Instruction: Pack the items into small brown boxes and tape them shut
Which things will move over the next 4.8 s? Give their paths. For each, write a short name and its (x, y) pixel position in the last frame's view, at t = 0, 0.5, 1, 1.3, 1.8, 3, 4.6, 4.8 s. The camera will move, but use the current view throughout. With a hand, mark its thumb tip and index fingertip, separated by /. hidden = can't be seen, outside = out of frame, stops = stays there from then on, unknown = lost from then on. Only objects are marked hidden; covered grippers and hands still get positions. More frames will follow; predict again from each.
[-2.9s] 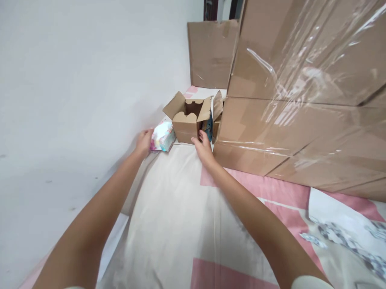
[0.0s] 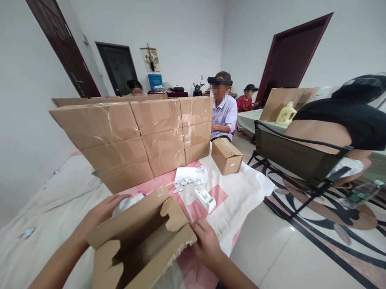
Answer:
small brown cardboard box with torn flaps: (144, 242) (148, 253) (150, 264) (149, 266) (144, 266) (147, 261) (153, 269) (153, 273)
pack of wet wipes with white lid: (128, 204) (58, 227) (143, 239) (146, 239) (157, 238) (150, 242) (153, 238) (152, 241)
left hand: (124, 218)/(131, 199) (65, 218)/(53, 187) (143, 248)/(145, 211) (146, 245)/(153, 216) (158, 244)/(162, 220) (135, 238)/(144, 231) (150, 245)/(148, 250) (149, 247)/(148, 255)

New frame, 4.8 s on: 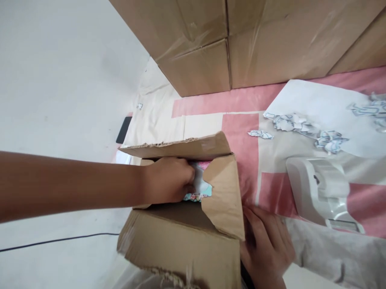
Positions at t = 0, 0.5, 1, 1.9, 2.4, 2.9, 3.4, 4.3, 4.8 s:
small brown cardboard box with torn flaps: (186, 209) (185, 197) (175, 190) (175, 150) stops
white tape dispenser: (323, 193) (323, 193) (330, 198) (343, 208) (329, 201) (326, 193) (315, 187) (313, 194) (312, 207)
strip of clear tape: hidden hidden hidden hidden (377, 266) (343, 225) (349, 234) (345, 229) (372, 256)
left hand: (188, 186)/(186, 192) (194, 200)/(182, 203) (104, 218)/(128, 181) (351, 229)/outside (340, 214)/(339, 153) (334, 220)/(338, 155) (333, 167)/(323, 161) (340, 171)/(345, 177) (327, 209)/(336, 199)
right hand: (244, 220)/(241, 210) (245, 241)/(262, 223) (217, 208)/(270, 191) outside/(381, 200) outside (345, 262)/(347, 274) (355, 260)/(353, 271) (355, 249)/(361, 271) outside

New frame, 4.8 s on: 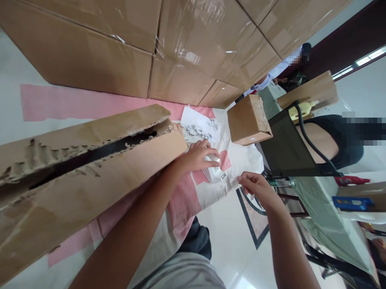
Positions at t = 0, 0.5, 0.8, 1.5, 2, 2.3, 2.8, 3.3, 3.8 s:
strip of clear tape: (230, 173) (229, 174) (226, 172) (222, 169) (220, 168) (219, 169) (218, 169) stops
left hand: (219, 164)/(218, 159) (215, 157)/(218, 158) (219, 158)/(217, 157) (213, 154)/(218, 154) (215, 156)/(219, 156) (219, 160)/(216, 158) (217, 163)/(216, 159) (215, 155)/(220, 159) (215, 157)/(220, 158)
right hand: (236, 176)/(247, 189) (236, 177)/(244, 189) (233, 177)/(240, 188) (226, 172)/(228, 179) (222, 169)/(224, 175) (221, 168)/(224, 174) (217, 166)/(222, 173) (215, 162)/(221, 169) (217, 166)/(219, 172)

